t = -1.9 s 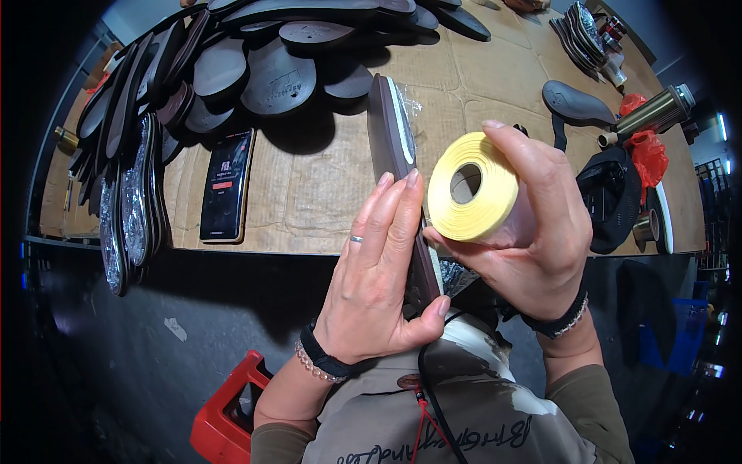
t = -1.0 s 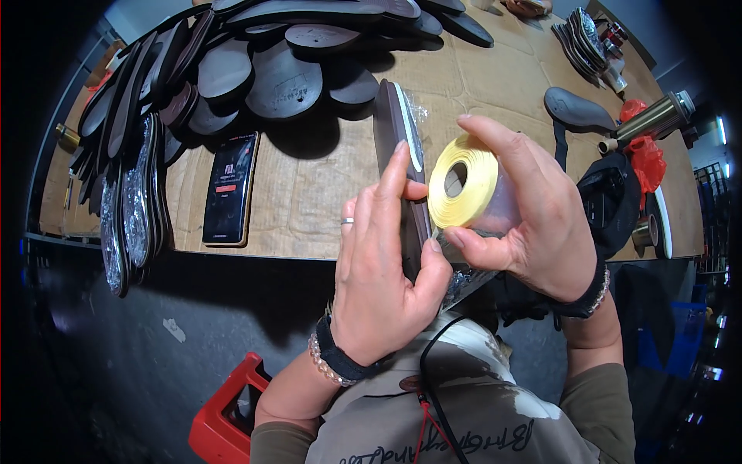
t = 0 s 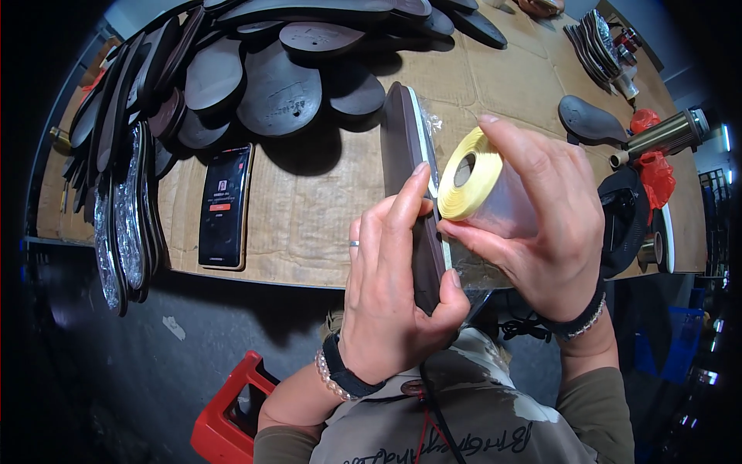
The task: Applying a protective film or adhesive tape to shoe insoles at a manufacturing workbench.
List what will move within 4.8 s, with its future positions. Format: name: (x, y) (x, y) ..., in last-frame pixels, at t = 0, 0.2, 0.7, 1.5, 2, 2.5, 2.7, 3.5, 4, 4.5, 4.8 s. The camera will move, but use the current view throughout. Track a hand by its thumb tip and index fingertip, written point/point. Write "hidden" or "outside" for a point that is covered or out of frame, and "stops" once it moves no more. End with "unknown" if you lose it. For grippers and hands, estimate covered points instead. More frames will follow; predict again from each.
roll of clear film with yellow tape: (485, 186) (483, 186) (476, 185) (487, 160) (496, 155) (482, 145) (471, 144) (465, 149) (466, 148) (473, 140) (474, 143)
left hand: (437, 279)/(414, 166) (439, 279)/(416, 165) (430, 260)/(407, 158) (436, 239)/(431, 142) (440, 248)/(438, 148) (437, 249)/(423, 136) (436, 249)/(417, 139) (435, 250)/(416, 137) (429, 217)/(407, 124) (435, 226)/(415, 130) (435, 227)/(417, 130)
right hand: (467, 226)/(487, 126) (466, 227)/(486, 130) (454, 223)/(477, 123) (465, 205)/(474, 91) (475, 207)/(467, 104) (463, 185)/(467, 88) (455, 184)/(460, 90) (448, 185)/(456, 101) (457, 185)/(454, 94) (470, 177)/(460, 93) (468, 183)/(452, 101)

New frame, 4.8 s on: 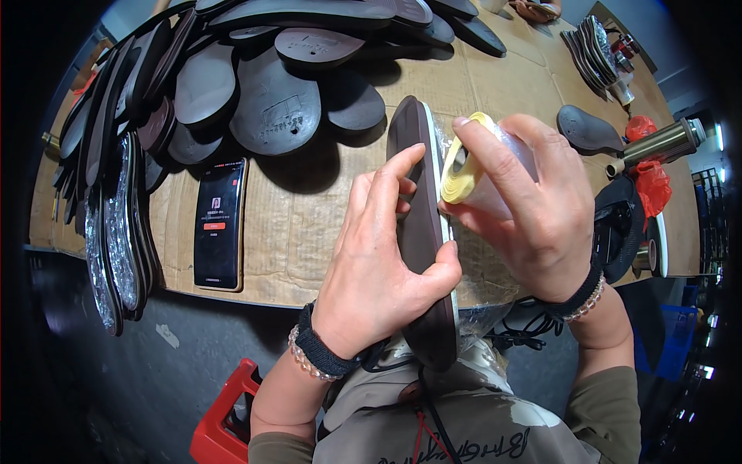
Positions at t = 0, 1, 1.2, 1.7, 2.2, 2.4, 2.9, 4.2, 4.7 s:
brown shoe sole with white edge: (423, 227) (426, 211) (425, 213) (426, 214) (426, 215) (425, 215) (423, 214) (422, 216) (417, 201)
roll of clear film with yellow tape: (481, 166) (483, 173) (486, 171) (505, 168) (483, 150) stops
left hand: (439, 250)/(422, 149) (430, 268)/(454, 240) (427, 271)/(452, 241) (423, 277)/(452, 241) (416, 284)/(462, 245) (414, 283)/(462, 244) (414, 281)/(461, 242) (415, 284)/(459, 246) (415, 274)/(436, 237)
right hand: (472, 203)/(463, 124) (472, 211)/(482, 113) (478, 210)/(486, 111) (481, 210)/(492, 105) (466, 184)/(479, 92) (463, 187)/(476, 94) (458, 189)/(477, 96) (460, 191)/(477, 98) (461, 188)/(469, 94)

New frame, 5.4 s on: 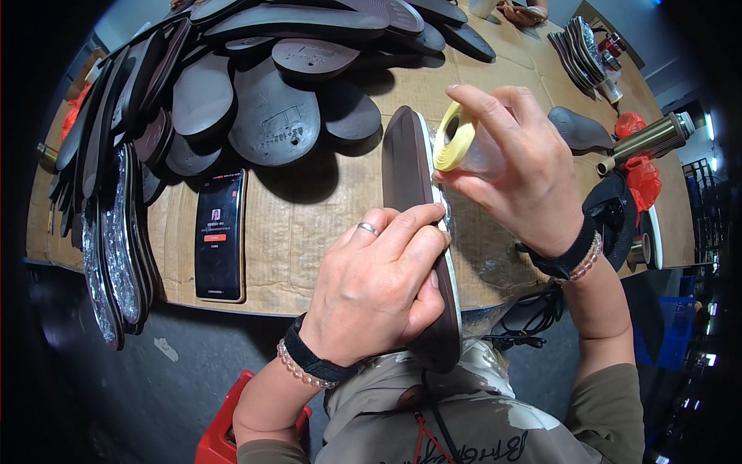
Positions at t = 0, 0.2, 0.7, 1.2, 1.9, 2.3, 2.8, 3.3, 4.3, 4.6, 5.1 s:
brown shoe sole with white edge: (414, 203) (414, 203) (426, 236) (424, 241) (414, 237) (417, 259) (396, 260) (394, 258) (413, 257) (445, 266) (459, 249)
roll of clear film with yellow tape: (466, 142) (464, 142) (458, 141) (464, 139) (530, 82) (538, 96) (582, 149) (601, 165) stops
left hand: (415, 276)/(435, 242) (416, 277)/(433, 241) (409, 252)/(425, 214) (401, 254)/(428, 211) (411, 266)/(434, 235) (392, 268)/(415, 223) (369, 260)/(394, 218) (376, 245)/(391, 205) (408, 262)/(402, 209) (431, 232)/(413, 190) (443, 247)/(427, 203)
right hand: (454, 173)/(454, 91) (451, 174)/(452, 94) (447, 169)/(444, 89) (446, 165)/(446, 84) (489, 79)/(537, 51) (581, 90)/(556, 82) (600, 177)/(564, 141) (618, 202)/(611, 174) (475, 437)/(520, 411) (440, 347)/(470, 340) (521, 268)/(531, 267)

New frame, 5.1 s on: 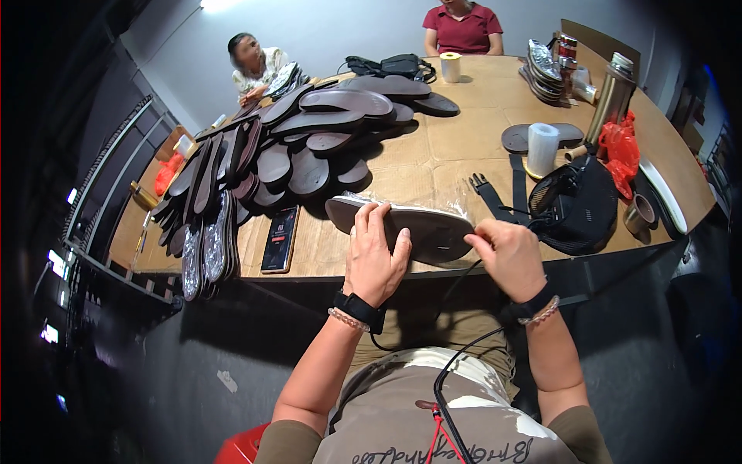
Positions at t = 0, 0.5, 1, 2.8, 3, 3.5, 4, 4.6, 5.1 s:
brown shoe sole with white edge: (408, 230) (398, 236) (414, 236) (425, 234) (423, 236) (423, 233) (423, 234) (421, 233) (415, 223)
left hand: (399, 231)/(385, 207) (349, 243)/(323, 204) (356, 260)/(340, 232) (406, 195)/(406, 195) (403, 192)/(401, 205) (387, 160)/(399, 166) (392, 224)/(380, 223) (360, 213)/(356, 217) (382, 230)/(394, 222)
right hand: (465, 239)/(479, 240) (470, 244)/(479, 239) (501, 229)/(503, 218) (452, 235)/(453, 217) (451, 236)/(452, 217) (450, 229)/(452, 211) (452, 227)/(453, 210) (452, 227)/(453, 210) (449, 223)/(449, 204)

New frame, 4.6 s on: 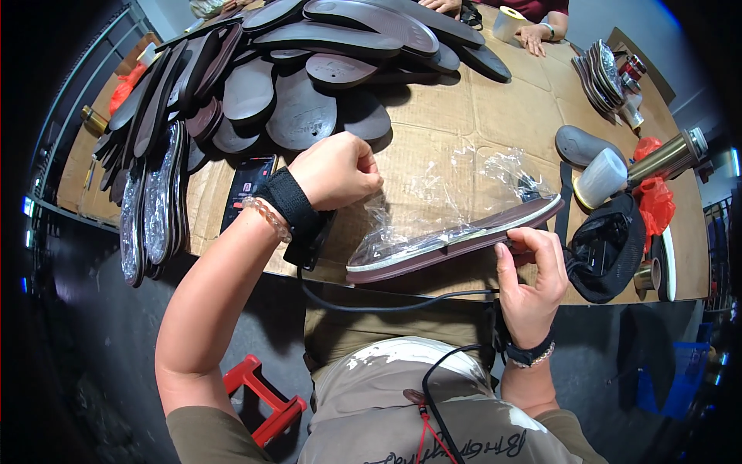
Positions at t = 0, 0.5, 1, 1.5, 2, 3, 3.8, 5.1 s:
brown shoe sole with white edge: (458, 244) (461, 237) (460, 236) (464, 228) (464, 228) (465, 231) (455, 223) (454, 217)
left hand: (371, 183)/(362, 185) (419, 242)/(433, 228) (404, 230)/(415, 219) (411, 222)/(436, 201) (417, 219)/(439, 205) (409, 251)/(412, 246) (390, 238)/(404, 228) (394, 235)/(404, 231)
right hand: (499, 248)/(511, 231) (498, 243)/(510, 224) (492, 241)/(506, 220) (491, 242)/(504, 220) (490, 243)/(505, 221) (491, 239)/(506, 219) (453, 257)/(457, 224) (433, 237)/(442, 228)

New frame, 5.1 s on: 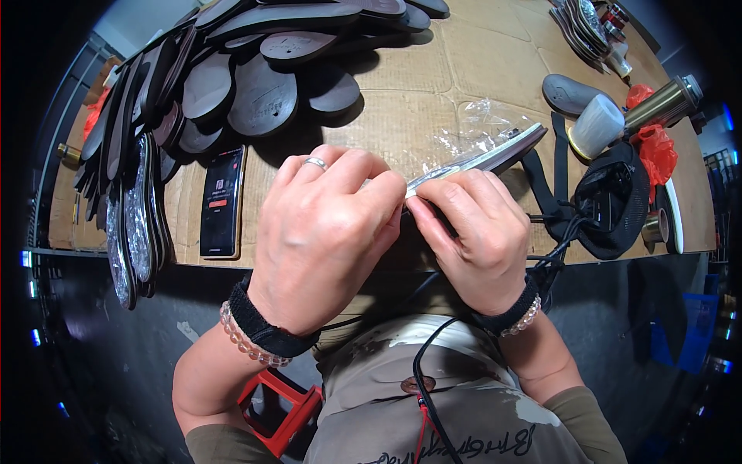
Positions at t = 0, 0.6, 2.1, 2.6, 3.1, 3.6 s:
left hand: (373, 210)/(382, 203) (384, 208)/(401, 187) (384, 224)/(401, 208) (380, 227)/(399, 212) (381, 223)/(399, 209) (378, 226)/(391, 211)
right hand: (418, 206)/(425, 194) (422, 217)/(424, 202) (427, 218)/(438, 205) (430, 218)/(435, 205) stops

